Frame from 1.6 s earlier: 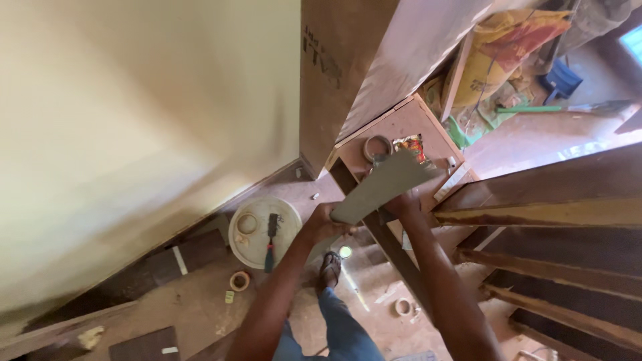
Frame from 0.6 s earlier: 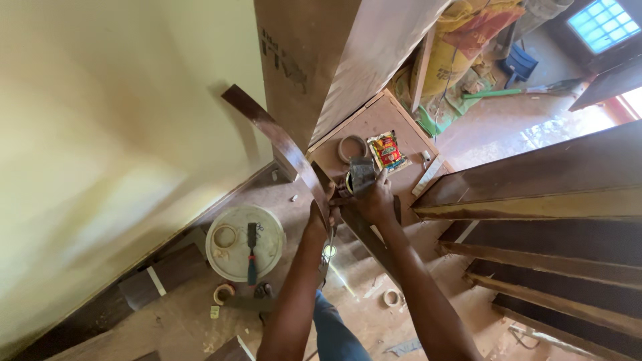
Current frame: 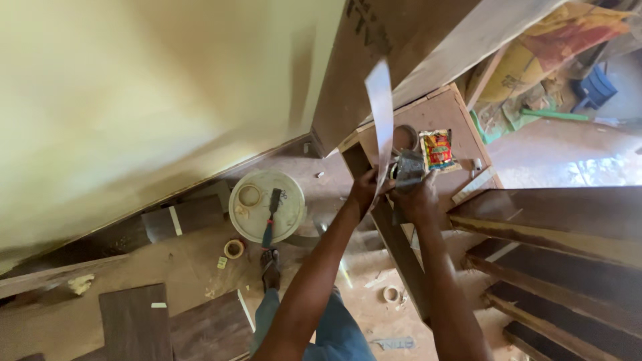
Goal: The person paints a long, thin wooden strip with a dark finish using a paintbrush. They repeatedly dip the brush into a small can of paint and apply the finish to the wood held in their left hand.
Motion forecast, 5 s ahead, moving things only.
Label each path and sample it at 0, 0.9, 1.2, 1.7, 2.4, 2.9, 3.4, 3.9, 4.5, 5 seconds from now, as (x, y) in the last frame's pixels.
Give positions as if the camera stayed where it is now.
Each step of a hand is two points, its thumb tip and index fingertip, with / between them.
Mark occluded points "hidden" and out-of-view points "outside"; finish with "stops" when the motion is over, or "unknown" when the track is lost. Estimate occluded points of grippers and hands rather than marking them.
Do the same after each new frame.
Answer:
long thin laminate strip: (384, 155) (374, 157) (355, 164) (358, 166) (294, 204) (368, 203) (357, 228) (354, 210) (331, 214) (334, 212)
small flat laminate spreader: (409, 172) (469, 226) (471, 238) (471, 261) (434, 251) (452, 261) (438, 218) (452, 221) (422, 230) (464, 190)
left hand: (393, 183)/(391, 171) (381, 182)/(379, 176) (374, 187)/(369, 186) (383, 179)/(380, 177) (336, 188)/(343, 190) (324, 191)/(335, 202) (313, 224)/(323, 227) (334, 233)/(326, 235) (324, 221)/(316, 228) (322, 224)/(313, 229)
right hand: (389, 192)/(435, 170) (494, 232)/(455, 206) (491, 251)/(456, 223) (491, 268)/(453, 235) (441, 258)/(435, 235) (440, 300)/(453, 239) (402, 215)/(467, 216) (416, 220)/(460, 221) (440, 233)/(430, 230) (458, 197)/(448, 196)

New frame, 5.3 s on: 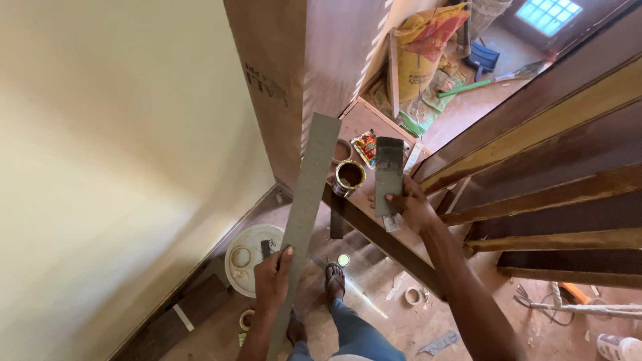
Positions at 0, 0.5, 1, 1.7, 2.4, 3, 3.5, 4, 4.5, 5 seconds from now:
small flat laminate spreader: (388, 176) (381, 176) (380, 172) (357, 166) (360, 167) (375, 189) (372, 195) (370, 188) (370, 181) (378, 198)
left hand: (290, 250)/(289, 258) (291, 253)/(287, 265) (287, 255)/(285, 266) (287, 258)/(284, 270) (283, 254)/(278, 270) (286, 252)/(282, 263) (284, 257)/(283, 263) (285, 256)/(284, 267) (286, 256)/(283, 270) (290, 263)/(288, 267)
right hand: (388, 199)/(386, 180) (397, 194)/(396, 170) (402, 174)/(390, 164) (363, 171)/(355, 166) (368, 159)/(369, 154) (385, 195)/(382, 185) (378, 196)/(372, 189) (380, 201)/(360, 192) (382, 186)/(363, 192) (397, 203)/(370, 203)

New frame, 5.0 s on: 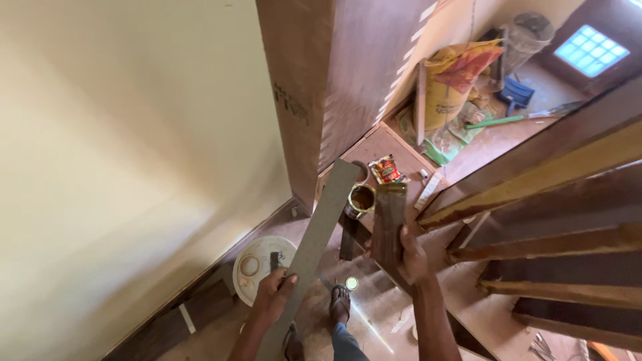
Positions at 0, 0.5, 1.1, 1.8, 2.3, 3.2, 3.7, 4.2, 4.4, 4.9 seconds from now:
long thin laminate strip: (306, 261) (319, 267) (328, 298) (343, 278) (338, 279) (349, 286) (339, 284) (349, 293) (345, 294) (340, 285)
small flat laminate spreader: (388, 223) (390, 245) (355, 260) (387, 253) (386, 283) (419, 237) (454, 242) (425, 222) (455, 212) (408, 243)
left hand: (294, 278)/(292, 281) (302, 295)/(300, 288) (334, 283)/(329, 301) (342, 276)/(343, 293) (336, 271)/(341, 290) (346, 286)/(346, 302) (333, 289)/(335, 304) (340, 301)/(339, 316) (338, 299)/(336, 317) (334, 289)/(338, 307)
right hand: (407, 230)/(380, 226) (386, 265)/(387, 255) (357, 281)/(353, 253) (402, 268)/(403, 256) (398, 293)/(398, 288) (433, 259)/(431, 242) (458, 261)/(461, 243) (445, 239)/(439, 219) (463, 232)/(464, 210) (428, 262)/(432, 244)

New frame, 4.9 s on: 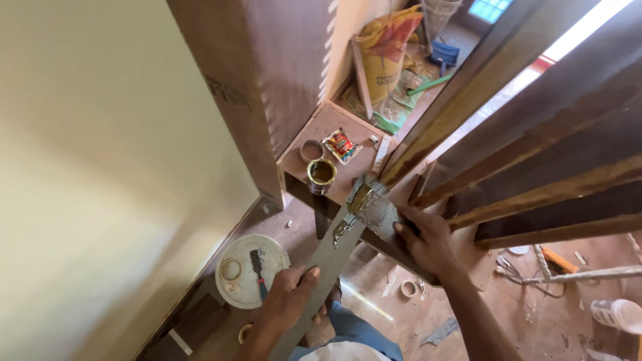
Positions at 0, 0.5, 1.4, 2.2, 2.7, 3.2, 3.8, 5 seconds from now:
long thin laminate strip: (323, 266) (316, 262) (325, 266) (333, 268) stops
small flat laminate spreader: (381, 216) (389, 220) (377, 222) (409, 205) (419, 189) (388, 202) (400, 197) (404, 197)
left hand: (317, 271)/(325, 287) (312, 264)/(314, 281) (323, 267)/(329, 283) (331, 269)/(339, 285) (331, 273)/(336, 291) (329, 272)/(334, 290) (330, 266)/(338, 282) (333, 271)/(341, 267)
right hand: (402, 229)/(404, 212) (409, 242)/(405, 227) (391, 238)/(377, 216) (385, 235)/(396, 199) (421, 205)/(414, 181) (415, 230)/(395, 200) (420, 233)/(406, 205) (429, 222)/(411, 193)

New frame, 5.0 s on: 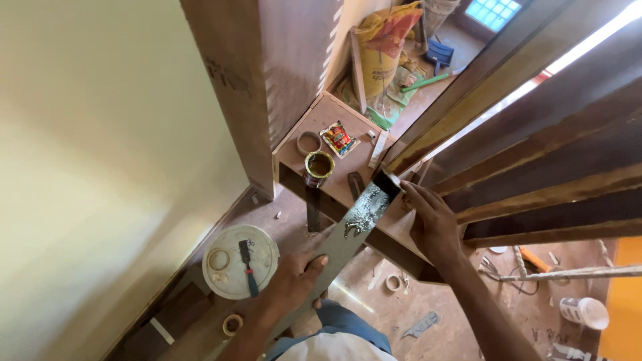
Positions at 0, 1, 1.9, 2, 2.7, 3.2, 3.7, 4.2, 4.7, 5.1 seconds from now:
long thin laminate strip: (329, 256) (337, 257) (325, 262) (325, 262) (324, 267) (312, 251) (312, 264) (314, 269) (310, 253) (319, 257)
small flat laminate spreader: (396, 183) (365, 222) (358, 232) (358, 232) (375, 258) (362, 263) (337, 245) (338, 229) (342, 229) (361, 272)
left hand: (326, 258)/(334, 254) (338, 260)/(343, 255) (332, 249)/(342, 237) (333, 249)/(342, 238) (332, 250)/(342, 241) (323, 232)/(326, 238) (323, 234)/(327, 238) (311, 258)/(309, 264) (308, 263)/(297, 273) (303, 290)/(299, 296)
right hand: (420, 209)/(403, 179) (392, 249)/(367, 224) (374, 265)/(352, 233) (377, 268)/(354, 235) (394, 287)/(367, 257) (371, 273)/(364, 254) (341, 253)/(336, 240) (341, 238)/(335, 223) (345, 238)/(343, 223) (368, 281)/(364, 258)

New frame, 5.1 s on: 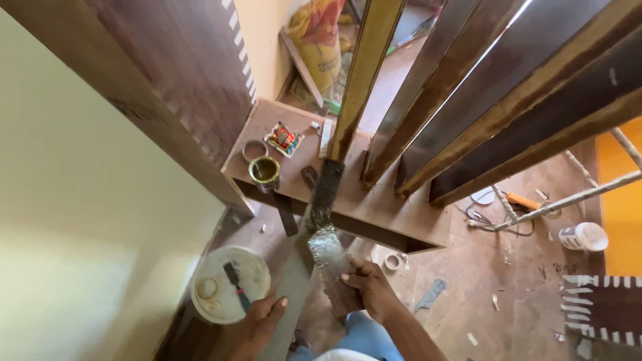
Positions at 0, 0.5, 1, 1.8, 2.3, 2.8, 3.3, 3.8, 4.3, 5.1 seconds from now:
long thin laminate strip: (298, 266) (335, 283) (339, 267) (348, 250) (349, 253) (351, 251) (354, 253) (353, 249) (354, 258) (361, 244)
small flat laminate spreader: (335, 271) (391, 278) (395, 269) (373, 201) (363, 202) (360, 213) (372, 212) (386, 251) (389, 256) (358, 295)
left hand: (287, 303)/(286, 309) (323, 309)/(321, 320) (337, 268)/(336, 280) (347, 250)/(351, 264) (348, 252)/(350, 268) (349, 248)/(350, 264) (353, 249)/(353, 265) (350, 247)/(355, 261) (351, 254)/(355, 264) (363, 220)/(368, 234)
right hand: (344, 278)/(337, 256) (399, 285)/(390, 268) (402, 275)/(392, 261) (392, 219)/(378, 202) (385, 217)/(369, 200) (380, 227)/(364, 211) (386, 228)/(377, 214) (400, 268)/(383, 245) (403, 274)/(385, 250) (365, 299)/(362, 298)

